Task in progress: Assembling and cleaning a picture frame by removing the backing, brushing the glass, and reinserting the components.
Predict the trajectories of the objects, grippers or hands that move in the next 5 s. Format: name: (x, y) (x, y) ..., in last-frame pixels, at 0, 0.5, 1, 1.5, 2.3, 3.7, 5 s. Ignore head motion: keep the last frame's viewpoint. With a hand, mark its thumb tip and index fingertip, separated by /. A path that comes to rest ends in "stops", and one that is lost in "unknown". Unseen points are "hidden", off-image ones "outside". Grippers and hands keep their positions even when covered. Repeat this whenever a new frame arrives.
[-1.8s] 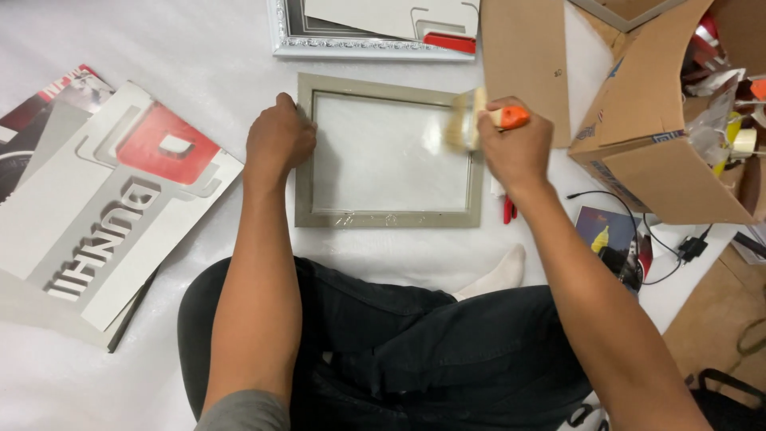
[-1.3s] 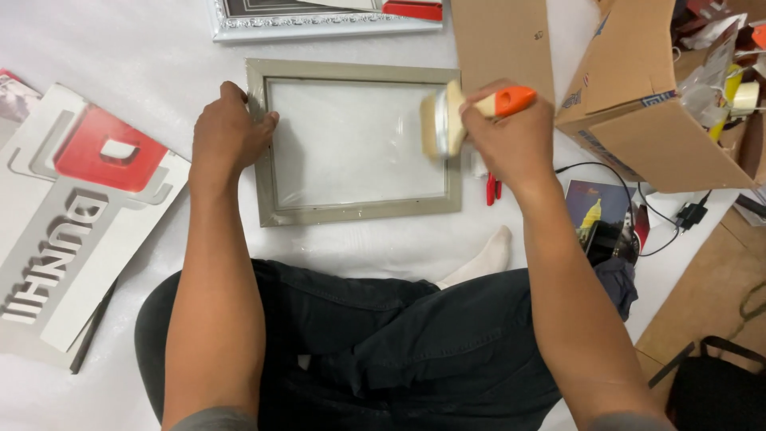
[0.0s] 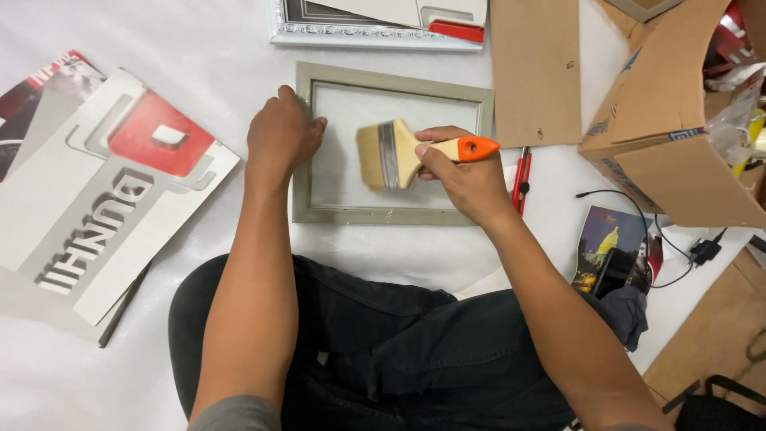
paintbrush with orange-tipped handle: (413, 153) (407, 160) (411, 168) (397, 165) (463, 163) (441, 165) (494, 148)
right hand: (424, 151)/(422, 134) (410, 163)/(411, 141) (422, 169)/(416, 148) (405, 168)/(405, 146) (467, 169)/(467, 151) (443, 165)/(436, 141) (483, 147)/(486, 128)

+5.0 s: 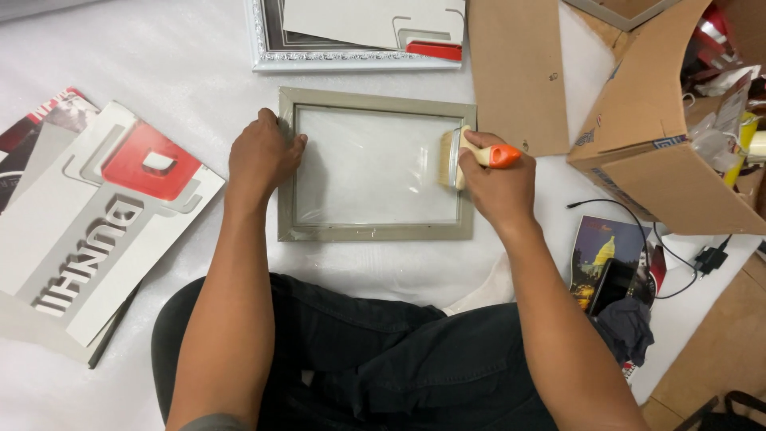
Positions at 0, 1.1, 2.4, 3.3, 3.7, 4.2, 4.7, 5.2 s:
paintbrush with orange-tipped handle: (472, 157) (456, 162) (402, 172) (420, 161) (439, 154) (466, 147) (381, 162) (386, 137)
right hand: (461, 157)/(463, 137) (448, 164)/(448, 145) (407, 179)/(402, 154) (419, 166)/(416, 142) (438, 161)/(435, 139) (467, 152)/(466, 134) (387, 160)/(383, 139) (397, 140)/(390, 120)

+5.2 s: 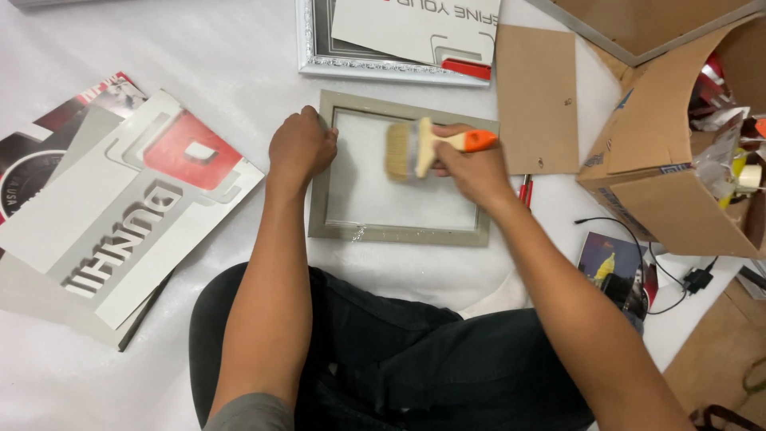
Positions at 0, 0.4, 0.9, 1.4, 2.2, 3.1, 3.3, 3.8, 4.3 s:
paintbrush with orange-tipped handle: (431, 146) (486, 180) (498, 170) (461, 179) (417, 193) (484, 167) (472, 164) (491, 159) (483, 161)
right hand: (442, 149)/(436, 131) (493, 179)/(493, 164) (501, 174)/(498, 160) (463, 191)/(456, 176) (425, 203)/(416, 181) (490, 165)/(486, 153) (476, 168)/(474, 152) (495, 156)/(492, 146) (493, 155)/(487, 149)

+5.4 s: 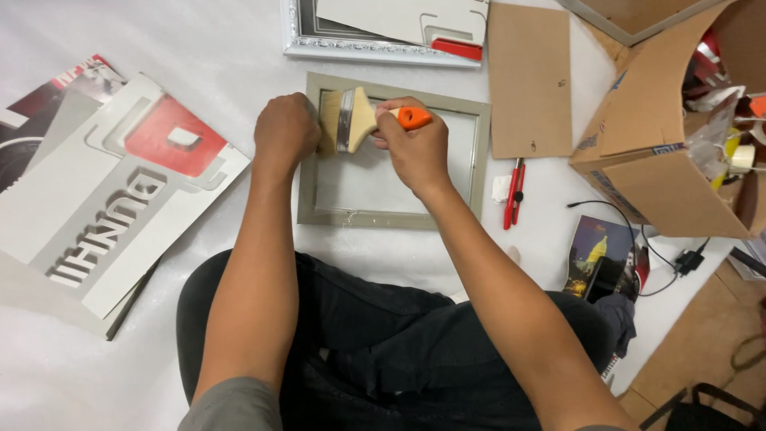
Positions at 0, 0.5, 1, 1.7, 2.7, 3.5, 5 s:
paintbrush with orange-tipped handle: (365, 120) (482, 157) (378, 168) (510, 120) (552, 150) (551, 176) (550, 184)
small folded white tissue: (500, 188) (500, 188) (500, 188) (500, 188) (500, 188) (500, 188) (391, 157)
left hand: (304, 130)/(301, 113) (298, 119)/(302, 119) (296, 116)/(299, 122) (315, 105)/(305, 112) (329, 104)/(300, 119) (326, 108)/(301, 102) (419, 208)/(403, 164)
right hand: (384, 116)/(382, 109) (507, 158)/(502, 152) (386, 177)/(384, 172) (539, 130)/(536, 119) (547, 155)/(530, 141) (506, 189)/(503, 171) (471, 150)/(471, 137)

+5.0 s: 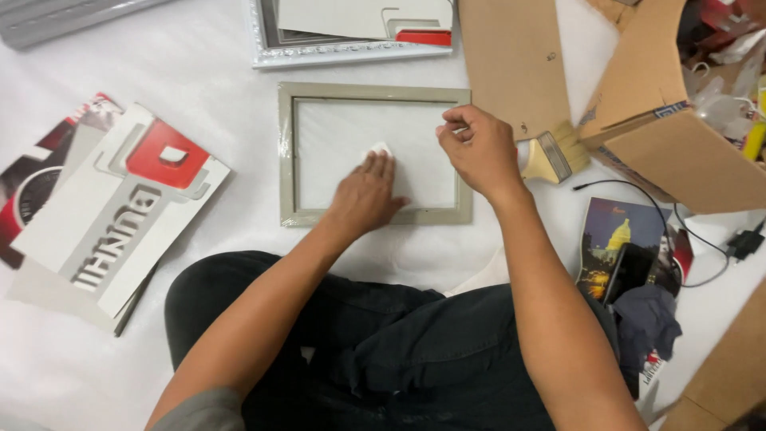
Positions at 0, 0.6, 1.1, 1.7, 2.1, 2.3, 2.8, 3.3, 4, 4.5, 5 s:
small folded white tissue: (379, 151) (429, 105) (413, 103) (421, 173) (423, 128) (426, 130) (405, 182) (402, 119) (390, 158) (382, 137) (381, 104)
left hand: (405, 200)/(386, 156) (431, 152)/(436, 115) (414, 149)/(419, 111) (421, 209)/(426, 178) (431, 168)/(427, 134) (418, 158)/(423, 144) (428, 213)/(405, 183) (435, 151)/(402, 123) (421, 192)/(390, 160) (416, 166)/(379, 139) (408, 142)/(379, 108)
right hand: (441, 132)/(443, 119) (502, 113)/(500, 107) (539, 102)/(533, 96) (501, 117)/(495, 115) (507, 115)/(500, 109) (510, 113)/(504, 104) (505, 111)/(498, 106) (488, 113)/(487, 102) (471, 118)/(473, 102) (460, 120)/(464, 104) (452, 124)/(454, 109)

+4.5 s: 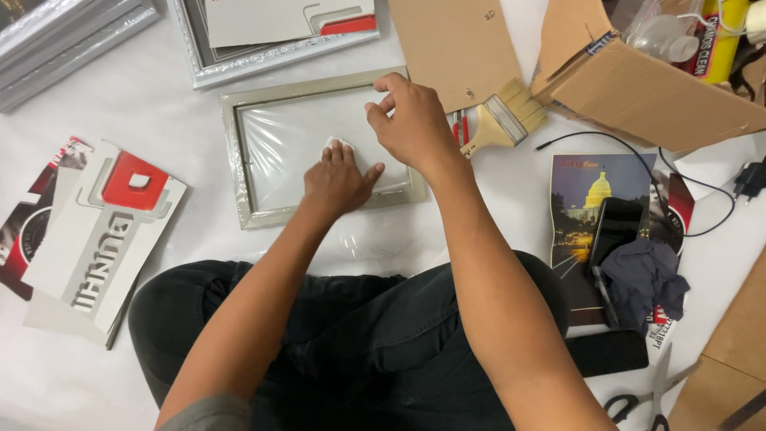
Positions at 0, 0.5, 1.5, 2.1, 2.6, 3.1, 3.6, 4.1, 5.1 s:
small folded white tissue: (336, 144) (329, 112) (311, 116) (304, 169) (291, 143) (278, 117) (277, 206) (255, 134) (263, 219)
left hand: (377, 164)/(341, 146) (366, 142)/(335, 116) (348, 131)/(317, 119) (347, 189)/(309, 168) (339, 175)/(300, 155) (332, 138)/(288, 122) (330, 224)/(284, 202) (308, 143)/(266, 135) (320, 239)/(271, 215)
right hand: (373, 108)/(379, 91) (366, 114)/(372, 98) (365, 122)/(372, 109) (366, 126)/(373, 113) (363, 134)/(368, 118) (357, 135)/(363, 118) (362, 150)/(369, 133) (360, 149)/(364, 131) (364, 165)/(369, 146)

